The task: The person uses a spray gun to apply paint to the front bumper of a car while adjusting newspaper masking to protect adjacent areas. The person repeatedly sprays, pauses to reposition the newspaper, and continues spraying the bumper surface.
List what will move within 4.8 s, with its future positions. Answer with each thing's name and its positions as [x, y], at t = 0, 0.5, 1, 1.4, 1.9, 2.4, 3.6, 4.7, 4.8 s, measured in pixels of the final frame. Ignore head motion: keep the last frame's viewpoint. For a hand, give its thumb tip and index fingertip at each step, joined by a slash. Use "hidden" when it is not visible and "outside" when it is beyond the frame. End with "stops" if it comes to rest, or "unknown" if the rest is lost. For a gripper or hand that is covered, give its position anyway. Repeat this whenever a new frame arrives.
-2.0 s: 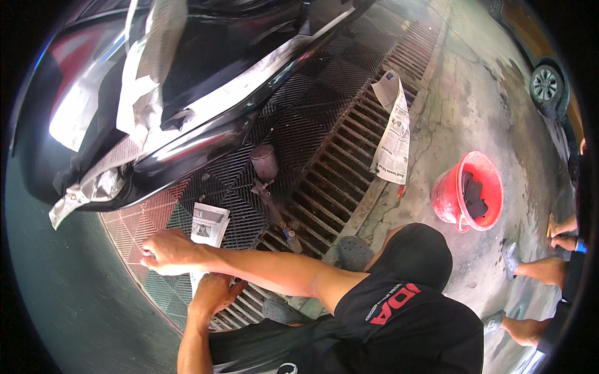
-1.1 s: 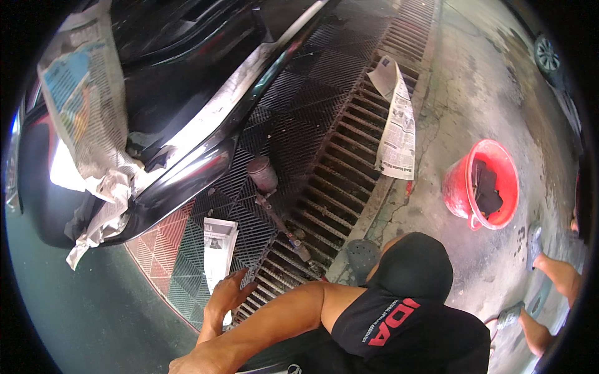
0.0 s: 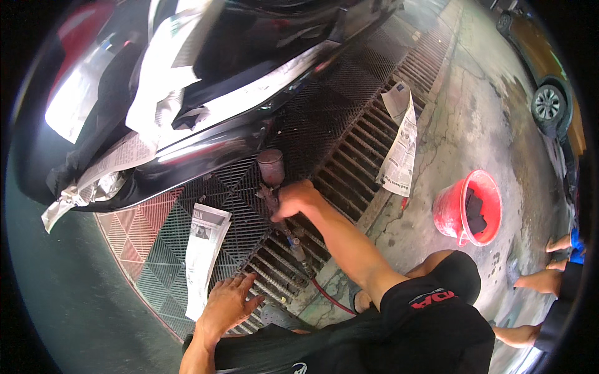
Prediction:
paint spray gun with cup: [271, 198] [274, 197] [329, 189] [386, 123] [392, 112] [416, 108] [266, 207] [248, 225] [248, 225]
left hand: [261, 299]/[251, 273] [250, 296]/[243, 272] [266, 305]/[266, 277] [266, 303]/[265, 277] [268, 300]/[266, 272] [267, 302]/[266, 274] [258, 306]/[246, 281] [157, 199]/[173, 199] [153, 198]/[171, 199]
right hand: [273, 221]/[285, 203] [267, 203]/[272, 207] [327, 184]/[319, 198] [377, 113]/[365, 128] [373, 86]/[357, 112] [403, 82]/[390, 94] [266, 197]/[269, 199] [296, 230]/[311, 201] [301, 231]/[314, 202]

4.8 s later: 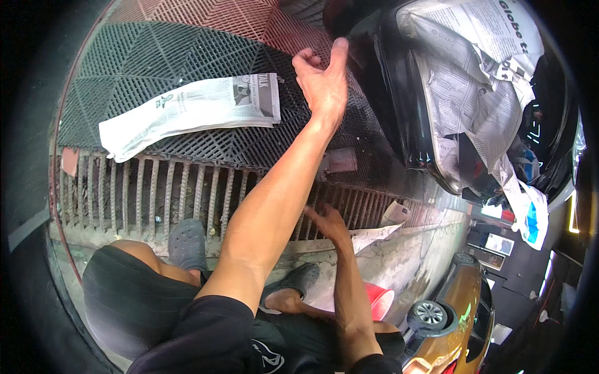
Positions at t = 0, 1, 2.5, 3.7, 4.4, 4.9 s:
folded newspaper strip with photo: [190, 108] [190, 108] [190, 108] [353, 171] [408, 244] [413, 257]
left hand: [341, 46]/[311, 56] [382, 62]/[317, 60] [375, 121]/[330, 101] [375, 218]/[369, 202] [392, 249]/[386, 256] [401, 260]/[396, 263]
right hand: [305, 208]/[323, 200] [345, 257]/[363, 231] [349, 266]/[370, 236] [391, 247]/[406, 227] [400, 287]/[402, 283] [403, 295]/[414, 286]

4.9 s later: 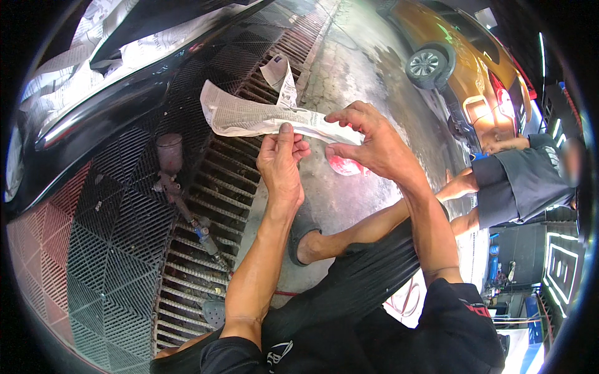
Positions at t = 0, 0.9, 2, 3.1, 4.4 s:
folded newspaper strip with photo: [276, 119] [258, 140] [266, 148] [258, 136] [263, 115]
left hand: [285, 126]/[292, 129] [312, 142]/[317, 128] [318, 140]/[318, 126] [312, 136]/[317, 123] [302, 130]/[301, 121]
right hand: [336, 143]/[332, 120] [324, 136]/[325, 130] [330, 128]/[327, 124] [335, 125]/[328, 123] [331, 137]/[329, 132]

